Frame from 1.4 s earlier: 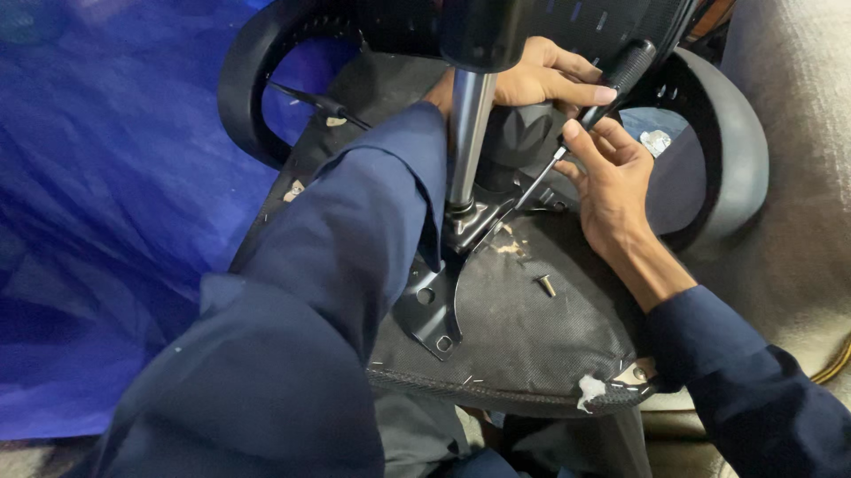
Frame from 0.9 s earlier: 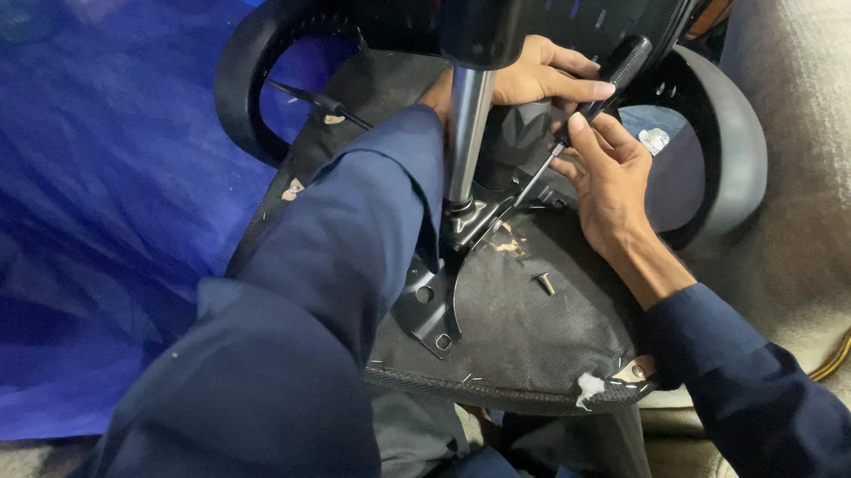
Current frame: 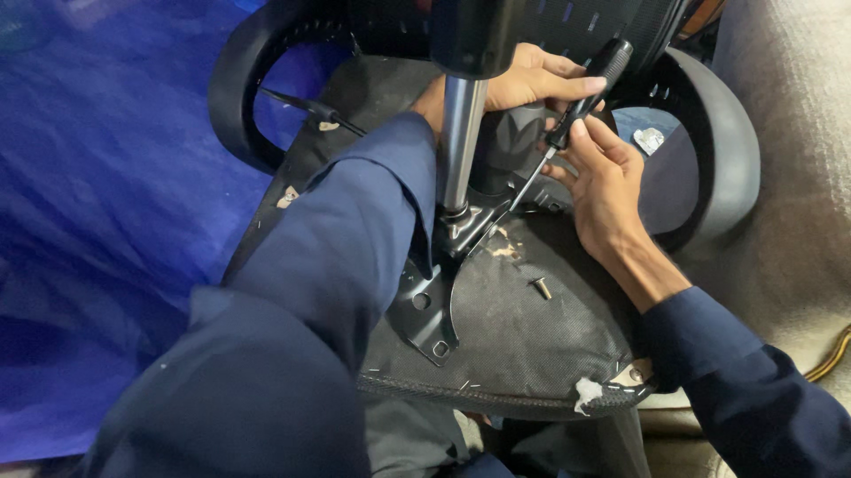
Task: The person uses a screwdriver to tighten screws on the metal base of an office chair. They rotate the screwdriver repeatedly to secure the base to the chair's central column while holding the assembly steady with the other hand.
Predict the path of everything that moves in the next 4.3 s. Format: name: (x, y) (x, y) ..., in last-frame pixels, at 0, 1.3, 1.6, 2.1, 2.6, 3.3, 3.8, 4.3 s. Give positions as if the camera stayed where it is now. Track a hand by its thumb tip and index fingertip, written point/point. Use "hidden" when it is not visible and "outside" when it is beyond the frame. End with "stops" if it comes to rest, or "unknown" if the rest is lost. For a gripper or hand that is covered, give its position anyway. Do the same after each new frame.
left hand: (598, 88)/(592, 98) (601, 90)/(586, 69) (600, 80)/(592, 94) (599, 70)/(590, 93) (589, 74)/(582, 97) (602, 81)/(579, 104) (601, 78)/(587, 97) (586, 86)/(588, 86)

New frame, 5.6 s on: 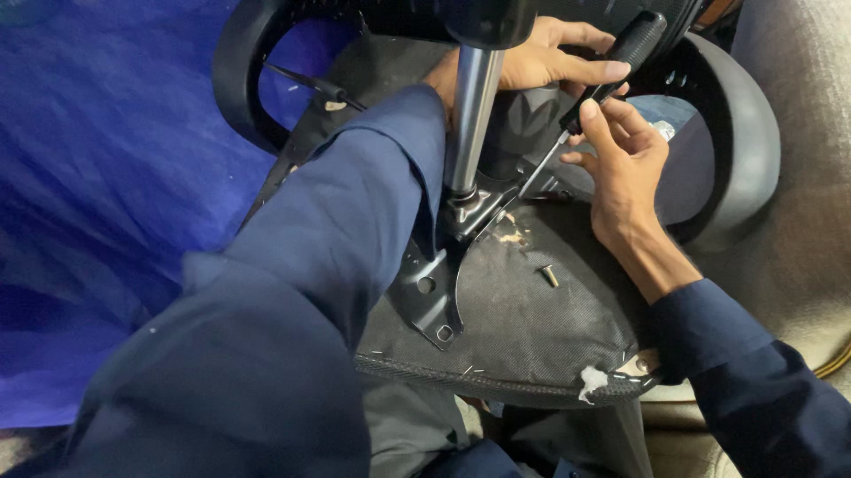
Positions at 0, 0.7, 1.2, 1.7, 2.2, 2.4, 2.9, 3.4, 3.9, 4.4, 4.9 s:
left hand: (616, 75)/(613, 56) (624, 66)/(619, 84) (620, 70)/(614, 74) (623, 61)/(610, 69) (619, 62)/(589, 75) (621, 55)/(602, 53) (621, 70)/(598, 47) (616, 75)/(602, 66) (616, 69)/(596, 87) (611, 69)/(607, 66) (606, 62)/(606, 64)
right hand: (590, 106)/(581, 104) (602, 106)/(575, 101) (597, 104)/(573, 106) (576, 107)/(577, 102) (578, 105)/(570, 95) (579, 102)/(564, 93) (587, 101)/(578, 96) (589, 103)/(579, 95) (598, 102)/(585, 88) (600, 101)/(576, 97) (603, 103)/(578, 96)

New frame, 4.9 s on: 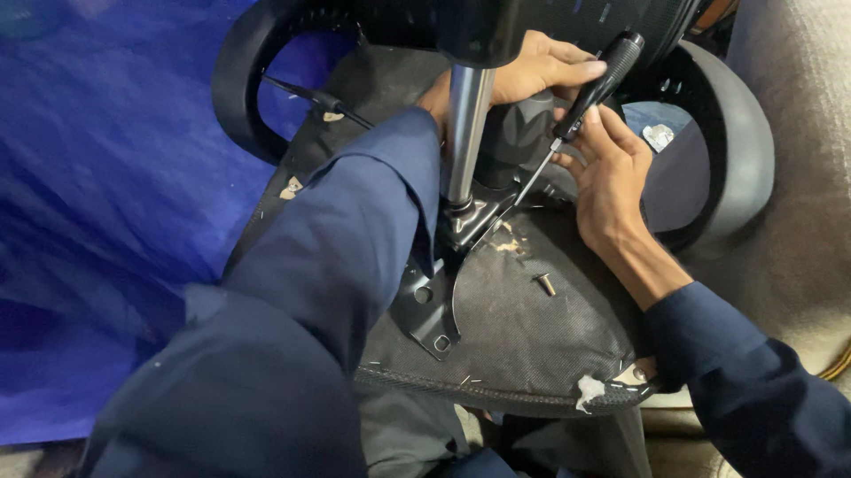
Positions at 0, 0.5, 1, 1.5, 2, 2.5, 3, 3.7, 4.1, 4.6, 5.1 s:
left hand: (597, 69)/(598, 70) (604, 66)/(602, 80) (606, 78)/(597, 78) (602, 81)/(593, 82) (603, 82)/(590, 82) (605, 79)/(593, 66) (609, 82)/(598, 78) (601, 77)/(595, 86) (604, 83)/(590, 68) (603, 86)/(596, 78) (609, 93)/(593, 71)
right hand: (595, 109)/(570, 102) (594, 112)/(569, 105) (597, 111)/(566, 111) (590, 105)/(567, 110) (579, 113)/(572, 110) (581, 112)/(568, 117) (576, 117)/(570, 112) (592, 115)/(566, 115) (577, 117)/(567, 112) stops

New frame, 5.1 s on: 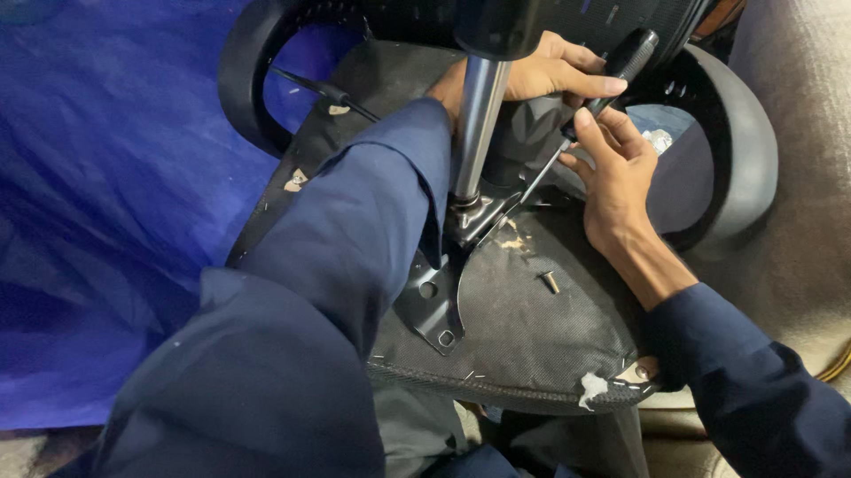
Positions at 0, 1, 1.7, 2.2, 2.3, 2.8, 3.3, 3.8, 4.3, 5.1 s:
left hand: (616, 93)/(600, 71) (603, 81)/(580, 96) (617, 88)/(602, 85) (615, 88)/(601, 82) (620, 88)/(606, 79) (609, 85)/(596, 85) (606, 84)/(600, 78) (609, 82)/(591, 89) (604, 84)/(591, 90) (612, 79)/(602, 86)

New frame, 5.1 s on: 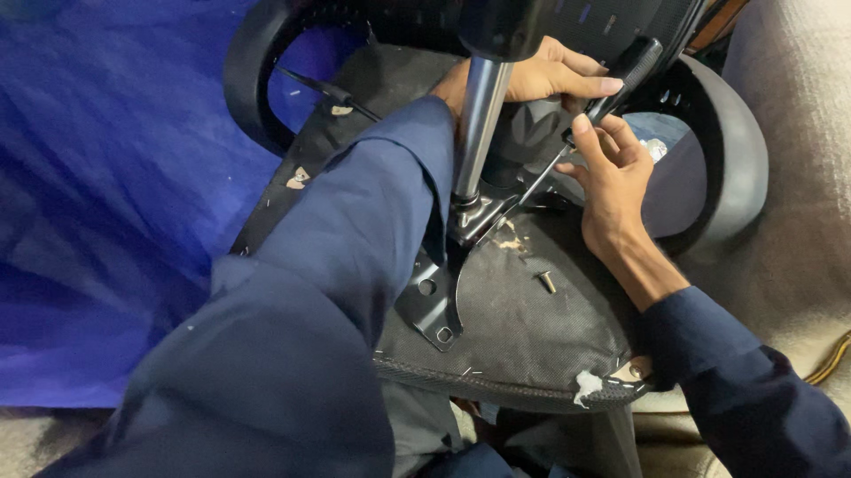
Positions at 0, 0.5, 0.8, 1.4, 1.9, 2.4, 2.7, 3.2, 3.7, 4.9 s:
left hand: (613, 89)/(602, 96) (613, 95)/(599, 95) (610, 77)/(599, 105) (616, 84)/(607, 99) (614, 88)/(608, 103) (611, 87)/(611, 95) (613, 99)/(600, 95) (596, 47)/(593, 70) (440, 100)/(445, 141) (549, 171)/(545, 168)
right hand: (581, 122)/(576, 118) (590, 120)/(581, 122) (600, 123)/(575, 118) (591, 122)/(571, 115) (598, 122)/(567, 115) (604, 120)/(577, 116) (583, 124)/(578, 117) (584, 123)/(576, 112) (579, 127)/(577, 114) (608, 123)/(601, 99)

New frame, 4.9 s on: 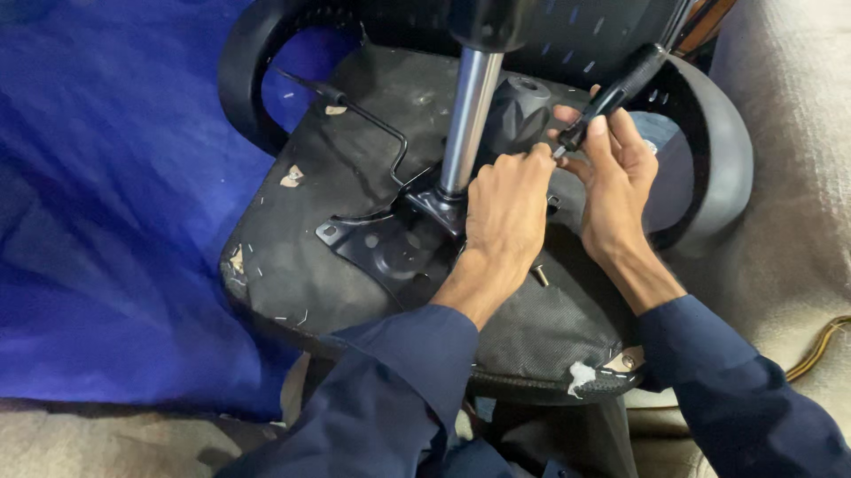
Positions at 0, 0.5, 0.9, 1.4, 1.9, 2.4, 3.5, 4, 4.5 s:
black-handled screwdriver: (588, 122) (588, 126) (596, 132) (592, 124) (604, 150) (567, 150) (588, 139) (590, 143) (582, 142)
chair base plate with metal column: (456, 170) (456, 170) (456, 170) (456, 170) (450, 174) (455, 160) (461, 112) (464, 104) (466, 113)
left hand: (542, 170)/(538, 167) (546, 171)/(540, 171) (558, 173)/(542, 180) (554, 175)/(546, 160) (477, 164)/(437, 142) (487, 132)/(456, 144) (484, 94)/(475, 110) (489, 82)/(477, 88) (485, 119)/(462, 103)
right hand: (598, 121)/(591, 98) (596, 126)/(590, 103) (580, 129)/(598, 115) (590, 127)/(596, 110) (617, 123)/(588, 123) (574, 136)/(545, 158) (609, 111)/(578, 109) (608, 110)/(579, 110) (595, 106)/(554, 108)

